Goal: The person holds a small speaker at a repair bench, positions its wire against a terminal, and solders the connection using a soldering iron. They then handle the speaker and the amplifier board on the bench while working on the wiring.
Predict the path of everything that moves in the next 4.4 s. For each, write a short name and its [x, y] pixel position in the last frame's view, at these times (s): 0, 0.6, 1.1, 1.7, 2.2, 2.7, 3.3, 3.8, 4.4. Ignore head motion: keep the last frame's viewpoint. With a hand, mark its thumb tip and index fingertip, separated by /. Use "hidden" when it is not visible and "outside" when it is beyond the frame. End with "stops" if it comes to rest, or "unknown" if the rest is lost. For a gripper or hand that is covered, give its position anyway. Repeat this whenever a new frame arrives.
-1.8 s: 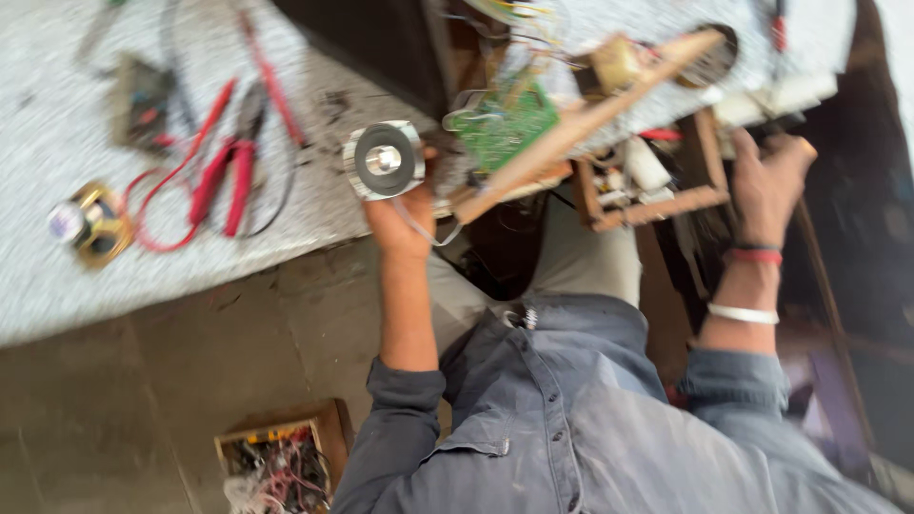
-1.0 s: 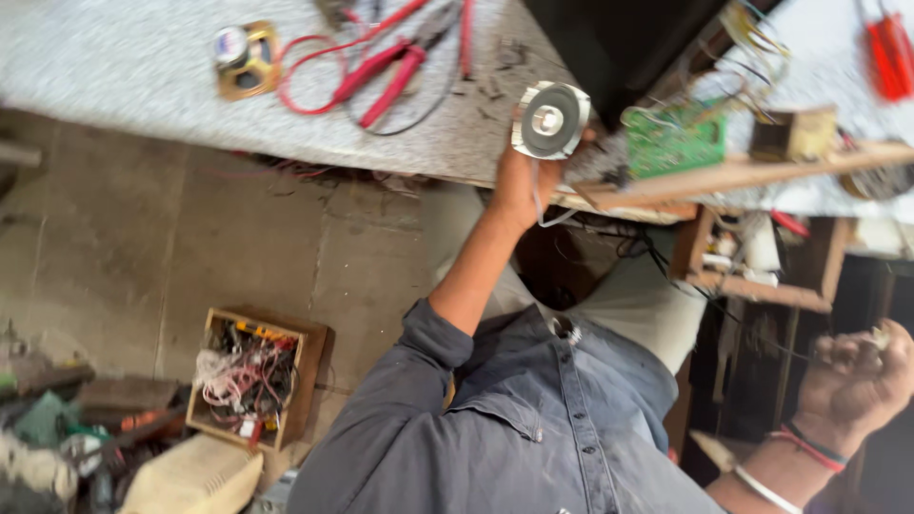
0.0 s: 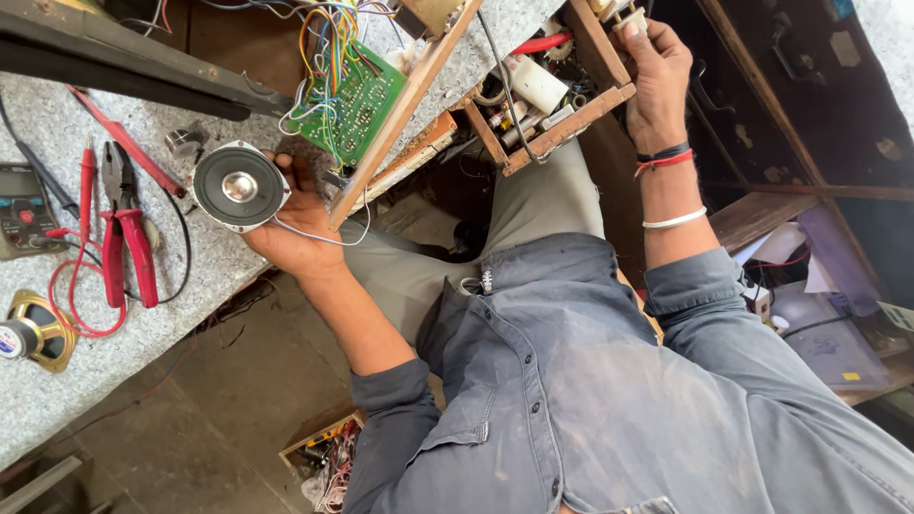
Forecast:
small silver-framed speaker: [238, 186] [238, 182] [259, 169] [266, 158] [265, 156] [268, 156] [268, 159] [269, 157] [267, 147]
thin white speaker wire: [340, 244] [339, 242] [346, 235] [355, 230] [352, 231] [353, 229] hidden hidden hidden
white plug with black cord: [630, 21] outside [616, 8] stops
left hand: [222, 199]/[242, 158] [225, 199]/[247, 157] [250, 183]/[259, 149] [240, 178]/[262, 135] [237, 179]/[263, 136] [242, 178]/[262, 136] [240, 183]/[270, 136] [244, 184]/[276, 133] [237, 172]/[263, 120]
right hand: [628, 8]/[622, 7] outside/[624, 1] outside [454, 161]/[466, 148] [457, 144]/[473, 139] [368, 258]/[358, 244] [313, 293]/[279, 209] [301, 292]/[272, 202] [292, 285]/[258, 196]

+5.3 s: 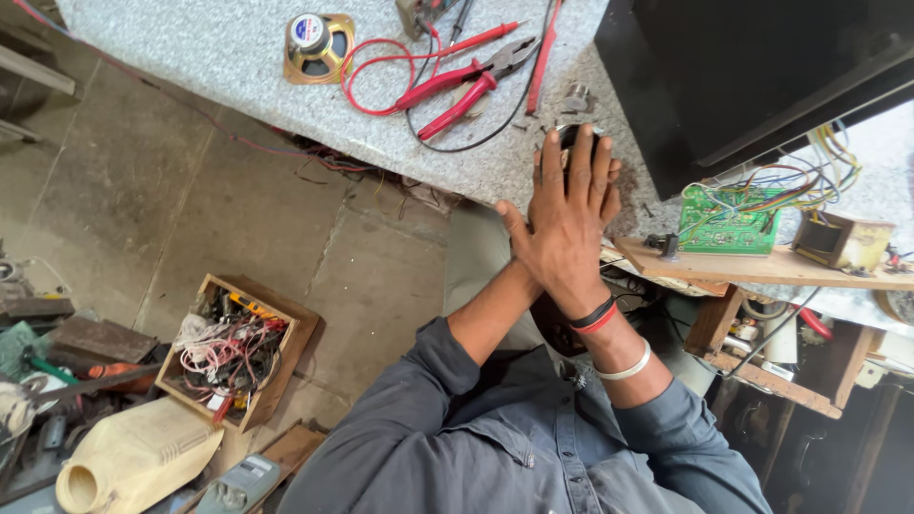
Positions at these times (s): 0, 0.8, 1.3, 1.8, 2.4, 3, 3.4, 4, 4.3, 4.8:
small silver-framed speaker: [577, 138] [559, 155] [559, 154] [560, 155] [558, 154] [559, 153] [558, 153] [555, 154] [556, 155] [563, 161]
left hand: [529, 161]/[585, 138] [520, 180]/[574, 156] [519, 180]/[572, 155] [521, 184]/[571, 159] [523, 183]/[572, 158] [528, 181]/[574, 156] [530, 181]/[573, 155] [530, 184]/[572, 157] [534, 182]/[575, 154] [598, 210]/[580, 153]
right hand: [502, 200]/[560, 141] [492, 208]/[544, 143] [491, 207]/[543, 143] [490, 207]/[542, 143] [490, 208]/[541, 144] [491, 206]/[545, 142] [491, 206]/[543, 142] [489, 206]/[540, 143] [490, 207]/[542, 143] [500, 225]/[549, 165]

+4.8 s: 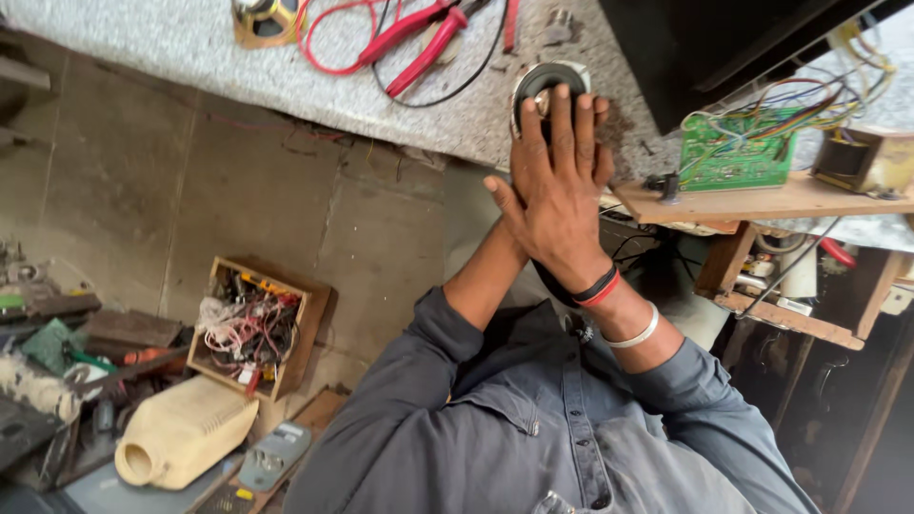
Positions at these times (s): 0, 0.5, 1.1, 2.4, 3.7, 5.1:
small silver-framed speaker: [550, 99] [550, 104] [548, 105] [466, 72] [475, 60] [509, 81]
thin white speaker wire: hidden hidden hidden hidden [538, 99] [535, 129]
left hand: [593, 151]/[569, 87] [608, 156]/[595, 111] [543, 141]/[586, 111] [445, 90]/[459, 49] [497, 72]/[477, 49] [515, 101]/[509, 59]
right hand: [487, 179]/[534, 105] [490, 185]/[528, 118] [488, 181]/[515, 120] [515, 235]/[540, 183] [529, 232]/[534, 198] [538, 75]/[531, 82]

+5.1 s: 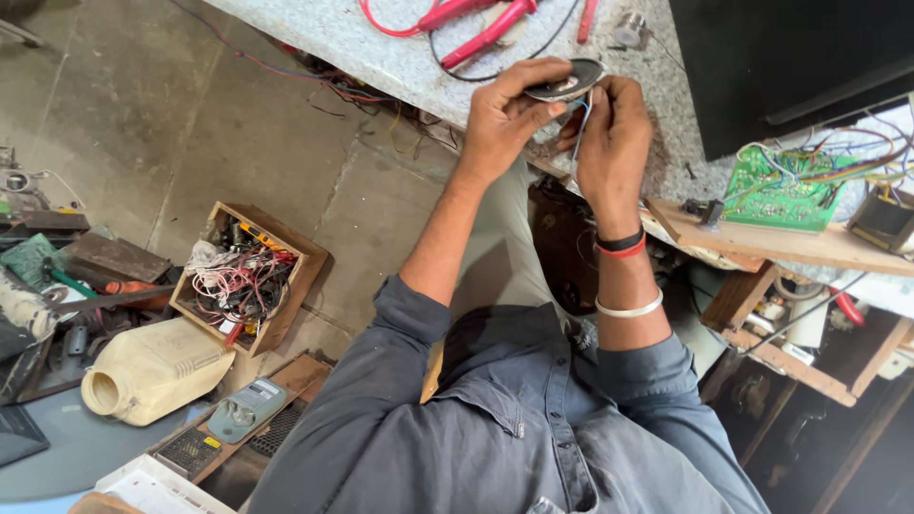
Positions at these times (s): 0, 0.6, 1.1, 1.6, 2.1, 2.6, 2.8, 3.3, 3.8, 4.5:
small silver-framed speaker: [566, 81] [567, 80] [569, 81] [545, 88] [557, 68] [559, 59] [559, 62] [568, 73] [570, 121] [566, 166]
thin white speaker wire: [580, 136] [583, 135] [566, 157] [552, 175] [584, 124] [585, 126] [581, 118] [574, 161] [567, 201] [576, 215]
left hand: [568, 104]/[570, 59] [573, 105]/[577, 68] [564, 114]/[573, 81] [542, 121]/[552, 95] [565, 80]/[559, 43] [554, 74]/[561, 44] [550, 78]/[555, 54] [561, 106]/[567, 79] [551, 118]/[562, 102] [578, 166]/[567, 111]
right hand: [595, 81]/[586, 87] [625, 79]/[638, 64] [546, 237]/[544, 225] [904, 436]/[907, 420] [899, 360]/[876, 333] outside/[888, 328] outside/[888, 328] [824, 409]/[844, 414] [774, 408]/[734, 309] [558, 229]/[570, 234]

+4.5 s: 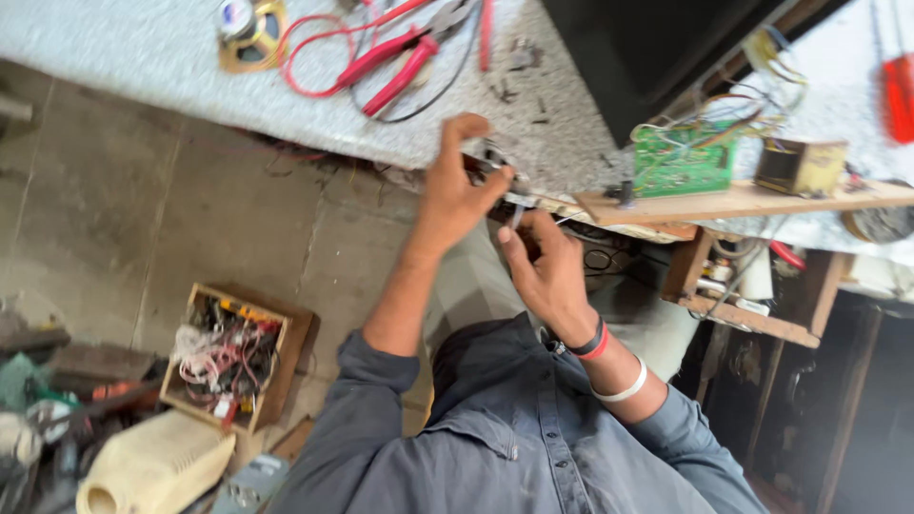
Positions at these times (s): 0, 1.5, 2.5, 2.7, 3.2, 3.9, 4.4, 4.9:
small silver-framed speaker: [496, 174] [497, 139] stops
red-handled soldering iron: hidden outside outside [798, 364] [674, 297] [547, 227] [549, 225] [548, 213]
thin white speaker wire: [517, 217] [503, 235] [505, 229] [513, 228] [523, 221] [502, 219] stops
left hand: [507, 172]/[483, 126] [493, 177]/[490, 167] [493, 170]/[490, 166] [494, 168]/[490, 164] [493, 168]/[489, 159] stops
right hand: [503, 233]/[516, 235] outside outside/[903, 410] [826, 400]/[819, 382] [700, 327]/[702, 301] [549, 257]/[558, 235] [548, 254]/[560, 232] [549, 241]/[562, 220]

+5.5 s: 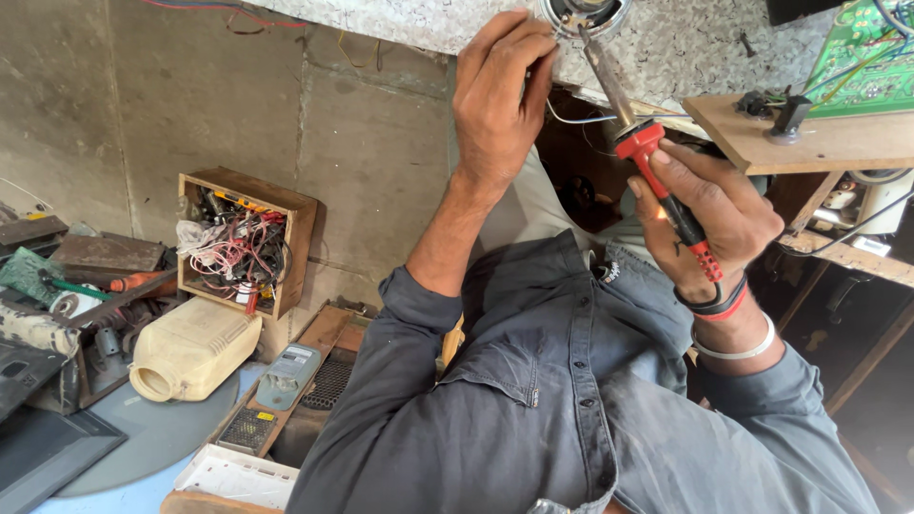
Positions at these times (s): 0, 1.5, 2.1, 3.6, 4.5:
small silver-framed speaker: [587, 11] [587, 11] [587, 11] outside outside
red-handled soldering iron: [640, 140] [614, 121] [609, 122] outside hidden
thin white speaker wire: [571, 120] [548, 120] [549, 121] [837, 247] [837, 247]
left hand: [552, 49]/[544, 36] [549, 31]/outside [549, 26]/outside [613, 4]/outside outside
right hand: [632, 179]/[656, 156] [610, 164]/[627, 135] [605, 164]/[607, 138] outside outside

